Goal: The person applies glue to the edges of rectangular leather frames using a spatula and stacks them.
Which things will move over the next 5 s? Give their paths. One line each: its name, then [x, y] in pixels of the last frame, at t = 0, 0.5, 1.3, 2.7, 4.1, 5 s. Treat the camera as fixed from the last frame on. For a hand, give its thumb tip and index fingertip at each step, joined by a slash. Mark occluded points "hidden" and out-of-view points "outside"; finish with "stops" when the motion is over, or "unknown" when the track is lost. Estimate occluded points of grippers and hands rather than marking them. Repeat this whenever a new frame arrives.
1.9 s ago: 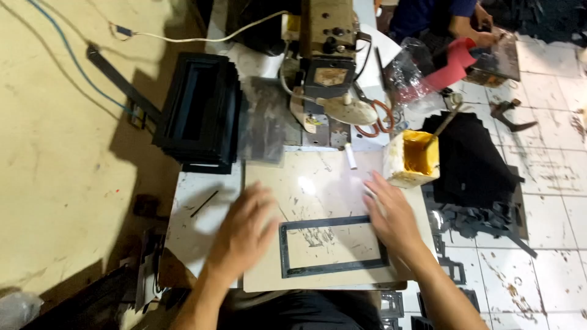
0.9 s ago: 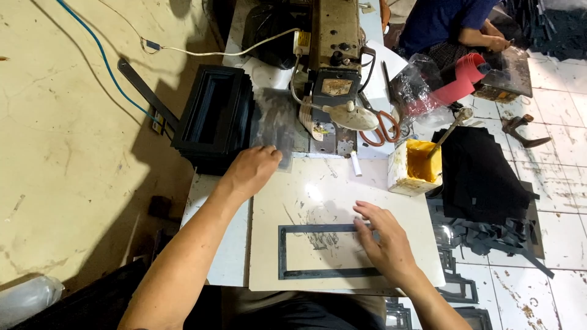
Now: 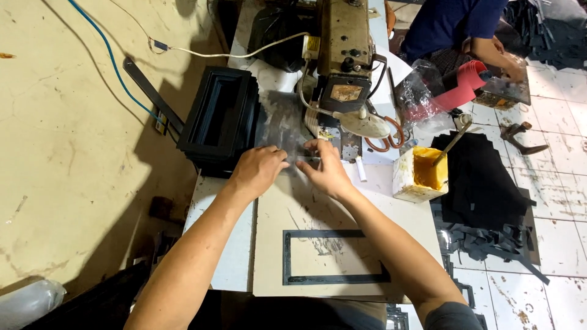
clear plastic sheet: [284, 134] [284, 131] [281, 131] [284, 129] [334, 259] [346, 264]
left hand: [289, 166]/[283, 156] [288, 164]/[281, 156] [287, 162]/[283, 155] [286, 163]/[283, 160] [264, 256]/[262, 244] [300, 269]/[297, 277]
right hand: [298, 165]/[308, 146] [296, 163]/[308, 144] [296, 162]/[302, 155] [293, 163]/[302, 152] [399, 269]/[394, 270] [398, 269]/[403, 268]

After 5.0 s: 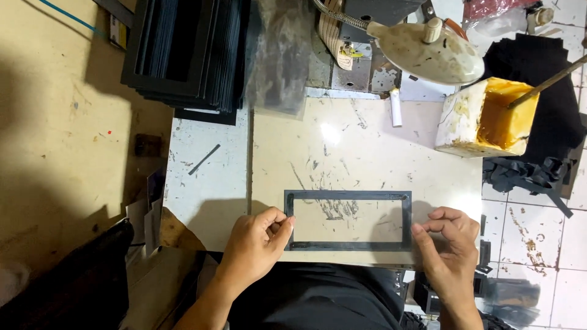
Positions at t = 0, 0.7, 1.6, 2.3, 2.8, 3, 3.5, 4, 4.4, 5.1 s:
clear plastic sheet: [350, 229] [348, 224] [344, 220] [345, 220] [344, 221] [343, 220] [340, 218] stops
left hand: [293, 224]/[289, 230] [292, 220]/[284, 232] [288, 220]/[283, 230] [288, 217]/[281, 224] [291, 221]/[283, 229] [291, 220]/[283, 230] [290, 219]/[277, 230] [353, 258]/[354, 237] [340, 259]/[339, 239] [290, 261]/[282, 240]
right hand: [411, 230]/[417, 230] [406, 225]/[411, 227] [402, 221]/[407, 226] [403, 224]/[409, 231] [402, 222]/[410, 229] [401, 222]/[409, 229] [403, 219]/[408, 213] [378, 235]/[423, 198] [389, 237]/[443, 195] [295, 237]/[298, 172]

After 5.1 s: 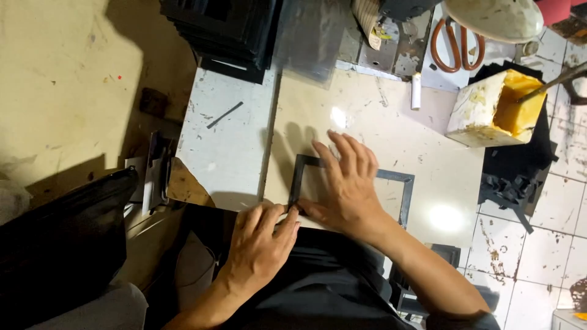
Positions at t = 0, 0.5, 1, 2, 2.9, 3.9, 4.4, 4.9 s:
left hand: [299, 231]/[294, 209] [299, 218]/[292, 204] [322, 190]/[322, 165] [391, 221]/[396, 182] [379, 228]/[383, 213] [297, 234]/[294, 214] [294, 235]/[293, 216] [292, 225]/[289, 214]
right hand: [305, 209]/[321, 142] [300, 171]/[326, 105] [337, 170]/[377, 119] [405, 185]/[462, 144] [398, 216]/[442, 164] [327, 177]/[349, 136] [253, 186]/[250, 132] [352, 179]/[364, 120]

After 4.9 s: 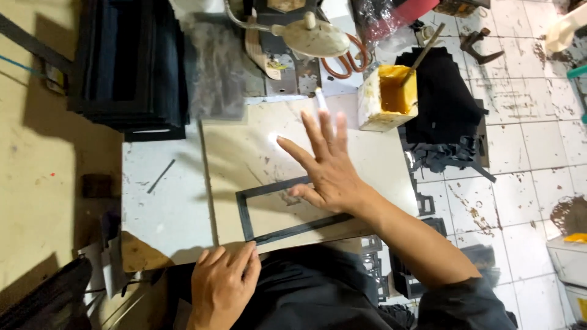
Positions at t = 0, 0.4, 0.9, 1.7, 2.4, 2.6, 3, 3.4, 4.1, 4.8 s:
black rectangular leather frame: [295, 207] [295, 207] [300, 202] [412, 195] [495, 207] [451, 204] [394, 209] [387, 210] [355, 174] hidden
clear plastic sheet: [295, 207] [295, 207] [300, 202] [414, 196] [494, 207] [451, 205] [394, 209] [387, 210] [355, 174] hidden
left hand: [256, 254]/[250, 244] [256, 247]/[249, 246] [262, 207]/[241, 182] [353, 180]/[345, 128] [370, 190]/[375, 170] [368, 184]/[375, 172] [367, 186]/[373, 172] [361, 190]/[366, 175] [358, 195]/[361, 180] [374, 189]/[371, 184]
right hand: [287, 194]/[279, 142] [306, 196]/[294, 147] [365, 187]/[356, 164] [368, 246]/[386, 211] [509, 214]/[511, 206] [461, 205]/[461, 200] [394, 215]/[396, 208] [371, 210]/[371, 206] [353, 185]/[353, 173] [428, 181]/[419, 181]

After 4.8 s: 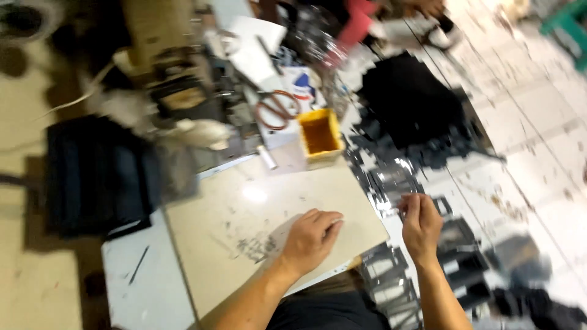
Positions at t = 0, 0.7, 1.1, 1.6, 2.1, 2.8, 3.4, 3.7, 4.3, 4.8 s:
black rectangular leather frame: hidden [79, 181] [74, 174] [111, 314] [275, 240] [269, 225] stops
white glue spatula stick: [267, 158] [283, 151] [290, 187] [357, 134] [336, 124] [343, 126] [268, 185] [237, 178] [239, 182] [245, 214]
left hand: [343, 226]/[340, 221] [98, 225]/[77, 208] [98, 205]/[91, 196] [70, 256]/[65, 241] [250, 228]/[235, 191] [245, 226]/[227, 186] [241, 226]/[217, 185] [240, 226]/[213, 183] [238, 225]/[211, 183] [236, 221]/[214, 184]
right hand: [412, 197]/[404, 198] [287, 162]/[290, 153] [293, 195]/[291, 185] [360, 136]/[361, 123] [336, 123]/[334, 113] [343, 121]/[341, 111] [271, 183]/[264, 173] [238, 177]/[236, 171] [240, 179]/[236, 172] [255, 213]/[239, 207]

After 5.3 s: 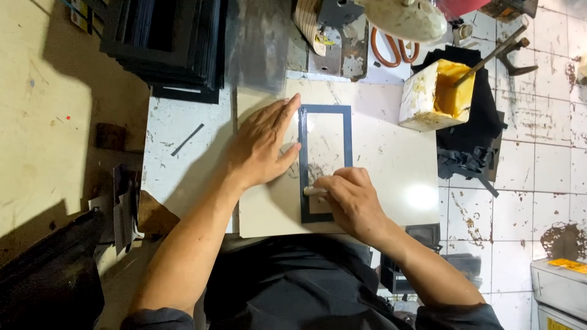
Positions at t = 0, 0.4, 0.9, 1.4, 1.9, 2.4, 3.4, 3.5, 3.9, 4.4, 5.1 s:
black rectangular leather frame: [327, 163] [327, 163] [323, 160] [322, 185] [338, 173] [338, 173] [338, 173] [338, 173] [343, 173] [332, 172] [336, 160]
white glue spatula stick: [317, 191] [320, 219] [475, 104] [452, 94] [445, 113] [301, 153] [300, 196] [301, 201] [438, 130] [451, 98] [444, 116]
left hand: [297, 147]/[294, 96] [295, 145]/[292, 95] [333, 218]/[334, 192] [265, 198]/[266, 180] [281, 159]/[276, 118] [281, 149]/[270, 112] [281, 149]/[268, 107] [280, 149]/[267, 108] [292, 162]/[291, 135] [288, 174]/[294, 166] [307, 162]/[293, 111]
right hand: [321, 195]/[317, 185] [327, 227]/[314, 213] [483, 107]/[487, 96] [458, 92]/[458, 85] [457, 108]/[452, 102] [310, 155]/[303, 143] [311, 202]/[300, 191] [311, 209]/[299, 196] [448, 138]/[450, 125] [459, 96]/[456, 88] [456, 106]/[449, 100]

